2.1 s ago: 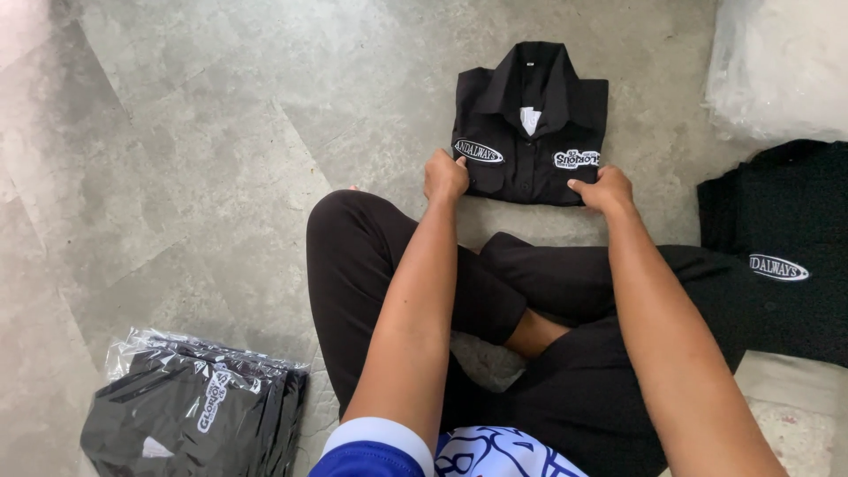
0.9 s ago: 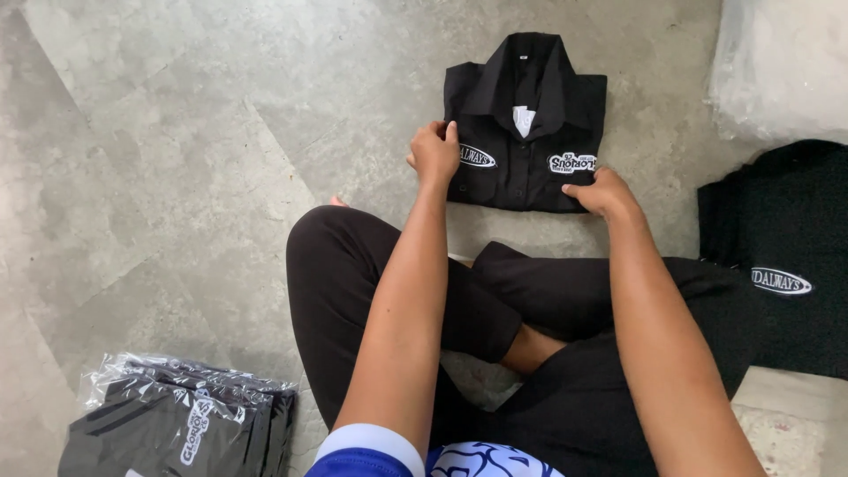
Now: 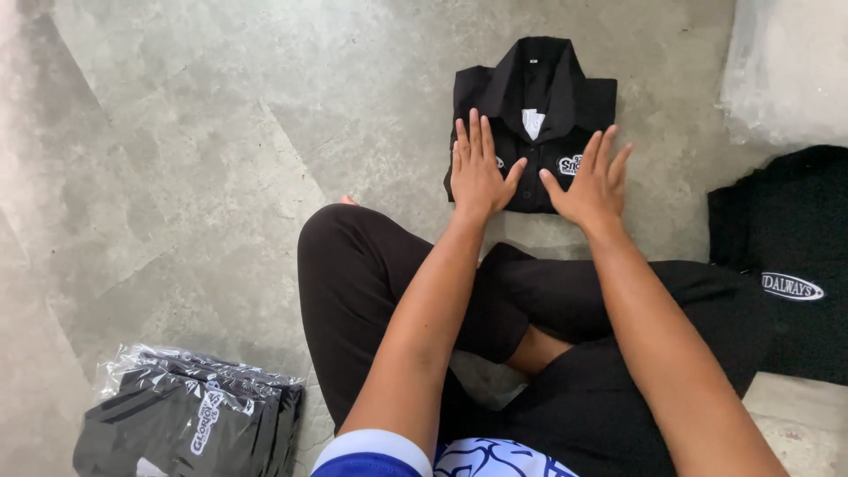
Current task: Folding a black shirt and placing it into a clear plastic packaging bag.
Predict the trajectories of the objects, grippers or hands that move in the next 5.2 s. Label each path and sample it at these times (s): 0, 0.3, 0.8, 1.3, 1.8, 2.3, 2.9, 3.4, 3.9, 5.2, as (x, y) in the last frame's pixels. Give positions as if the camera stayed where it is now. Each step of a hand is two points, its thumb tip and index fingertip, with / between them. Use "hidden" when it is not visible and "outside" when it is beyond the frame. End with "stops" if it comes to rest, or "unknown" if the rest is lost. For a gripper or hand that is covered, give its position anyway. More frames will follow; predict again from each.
left hand: (526, 163)/(483, 120) (521, 169)/(489, 133) (514, 209)/(494, 155) (472, 171)/(439, 162) (468, 179)/(445, 158) (508, 187)/(474, 151) (715, 77)/(709, 81) (819, 49)/(793, 47) (790, 50)/(802, 38) (703, 40)/(708, 2)
right hand: (542, 176)/(597, 137) (537, 182)/(574, 151) (516, 204)/(521, 173) (568, 179)/(597, 182) (577, 190)/(614, 181) (552, 192)/(574, 162) (781, 89)/(806, 80) (783, 95)/(815, 92) (779, 97)/(810, 92) outside

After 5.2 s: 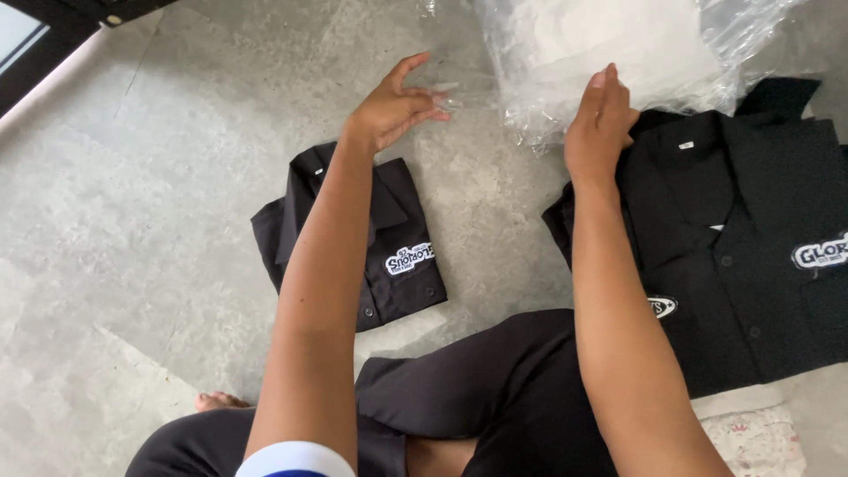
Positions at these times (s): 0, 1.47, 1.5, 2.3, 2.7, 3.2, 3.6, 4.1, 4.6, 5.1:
clear plastic packaging bag: (510, 60) (270, 261) (272, 260) (267, 313) (270, 301) (296, 270) (280, 311) (272, 329) (266, 323) (261, 320)
left hand: (436, 105)/(428, 56) (271, 314)/(260, 280) (272, 314)/(261, 279) (299, 352)/(316, 340) (301, 331)/(313, 318) (279, 306)/(268, 296) (304, 315)/(296, 301) (293, 317)/(287, 305) (301, 333)/(285, 300) (322, 344)/(302, 296)
right hand: (598, 83)/(612, 66) (389, 312)/(393, 288) (391, 309)/(395, 288) (321, 369)/(322, 368) (305, 371)/(317, 375) (354, 328)/(360, 305) (337, 343)/(339, 327) (323, 380)/(326, 368) (413, 268)/(412, 258) (392, 297)/(400, 258)

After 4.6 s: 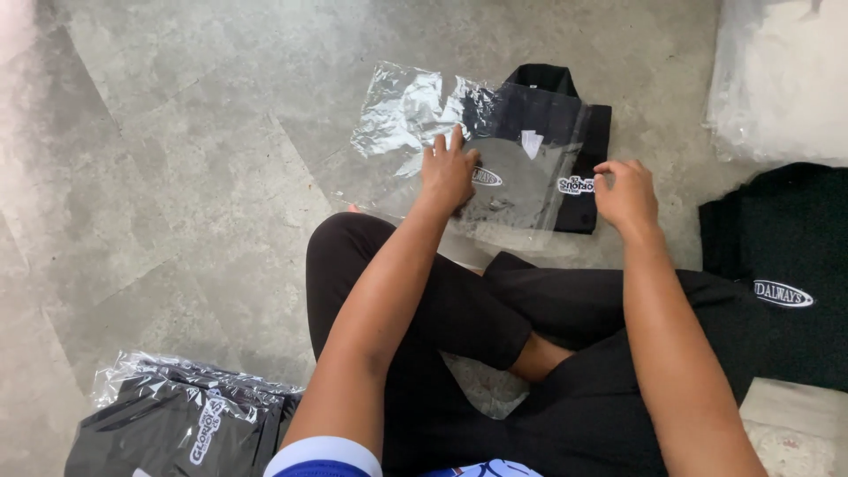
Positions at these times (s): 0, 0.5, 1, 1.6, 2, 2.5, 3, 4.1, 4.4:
folded black collared shirt: (531, 152) (532, 152) (548, 169) (547, 170) (586, 163) (589, 166) (589, 164) (595, 174) (595, 174)
clear plastic packaging bag: (466, 159) (459, 157) (446, 158) (427, 154) (409, 149) (406, 138) stops
left hand: (471, 190)/(473, 157) (475, 210)/(482, 163) (474, 208)/(476, 160) (467, 206)/(467, 156) (461, 199)/(451, 153) (462, 198)/(448, 148) (467, 185)/(453, 136) (475, 222)/(485, 170) (479, 220)/(486, 171)
right hand: (597, 180)/(596, 174) (562, 197)/(581, 172) (550, 229)/(582, 216) (543, 233)/(547, 168) (540, 202)/(590, 166) (527, 212)/(544, 167) (526, 209)/(543, 166) (545, 218)/(568, 174) (548, 218)/(569, 175)

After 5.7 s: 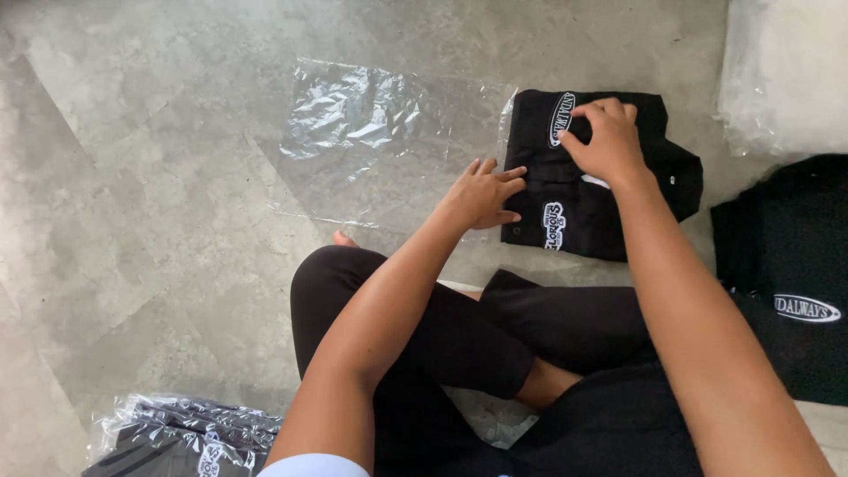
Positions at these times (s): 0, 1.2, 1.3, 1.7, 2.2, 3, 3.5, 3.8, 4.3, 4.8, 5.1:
folded black collared shirt: (596, 175) (599, 220) (597, 223) (596, 234) stops
left hand: (517, 221)/(523, 186) (501, 216)/(513, 196) (501, 216)/(511, 197) (492, 220)/(502, 204) (526, 228)/(536, 180) (520, 240)/(527, 198) (523, 238)/(533, 195) (515, 269)/(548, 211) (498, 254)/(545, 216) (501, 255)/(547, 218) (510, 246)/(549, 210)
right hand: (561, 138)/(574, 115) (567, 243)/(572, 222) (563, 249)/(567, 230) (553, 264)/(554, 252) (538, 269)/(551, 257) (521, 261)/(523, 207) (577, 225)/(607, 186) (574, 228)/(604, 189) (575, 228)/(603, 190) (576, 227)/(606, 189) (580, 221)/(605, 186)

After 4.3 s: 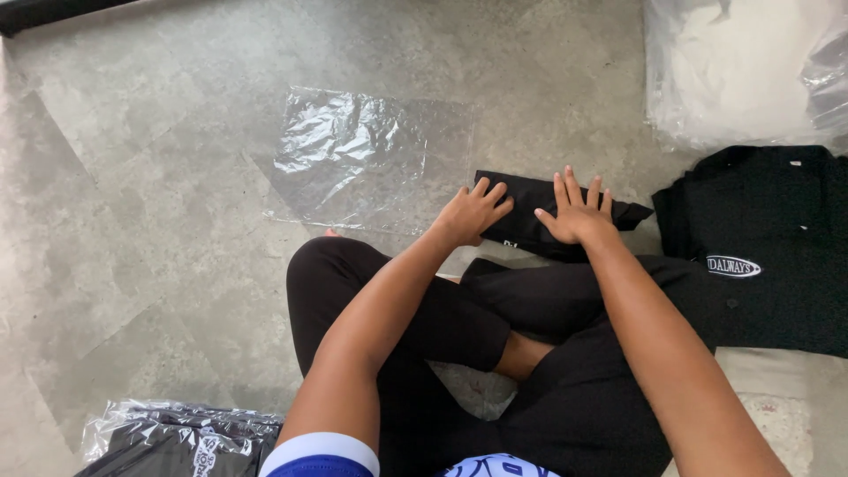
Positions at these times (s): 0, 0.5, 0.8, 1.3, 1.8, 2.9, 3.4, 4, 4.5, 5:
folded black collared shirt: (556, 215) (558, 215) (557, 212) (558, 198) (553, 181) (547, 159) (559, 145) (554, 138) (544, 134) (539, 143)
clear plastic packaging bag: (372, 164) (372, 164) (372, 164) (372, 164) (372, 164) (372, 164) (376, 157) (381, 150) (386, 141) (394, 133)
left hand: (473, 240)/(511, 200) (476, 240)/(512, 201) (483, 231)/(513, 195) (495, 200)/(508, 173) (498, 173)/(502, 147) (493, 137)/(496, 120) (470, 176)/(460, 173) (450, 148)/(455, 143) (462, 130)/(464, 130) (466, 117)/(470, 113)
right hand: (538, 211)/(559, 179) (539, 211)/(561, 178) (541, 204)/(560, 175) (545, 181)/(553, 176) (532, 194)/(546, 165) (577, 178)/(579, 154) (594, 158)/(590, 144) (586, 152)/(584, 137) (577, 151)/(574, 137) (568, 155)/(564, 140)

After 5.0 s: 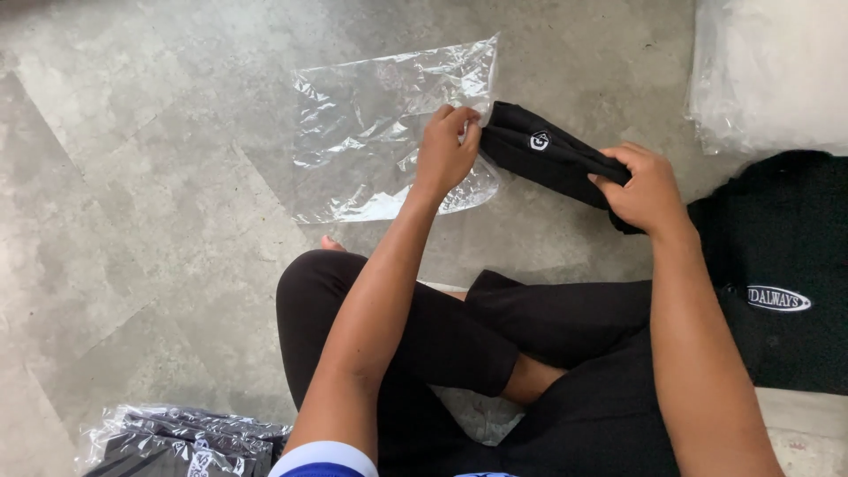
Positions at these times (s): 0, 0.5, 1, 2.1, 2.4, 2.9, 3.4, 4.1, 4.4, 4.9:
folded black collared shirt: (559, 159) (555, 156) (544, 146) (519, 156) (516, 154) (519, 152) (508, 160) (509, 167) (510, 165) (531, 157)
clear plastic packaging bag: (395, 135) (419, 139) (461, 122) (470, 151) (469, 153) (467, 155) (462, 162) (461, 178) (460, 177) (467, 171)
left hand: (476, 125)/(480, 120) (506, 141)/(518, 118) (542, 177)/(563, 162) (561, 189)/(575, 179) (569, 196)/(587, 182) (565, 192)/(584, 174) (569, 198)/(581, 185) (572, 212)/(585, 199) (576, 209)/(588, 191) (561, 162)/(562, 140)
right hand: (593, 174)/(588, 158) (590, 172)/(587, 154) (585, 170)/(585, 156) (567, 181)/(562, 154) (557, 181)/(554, 161) (574, 175)/(561, 155) (566, 184)/(550, 164) (560, 190)/(551, 164) (566, 187)/(556, 170) (573, 180)/(567, 154)

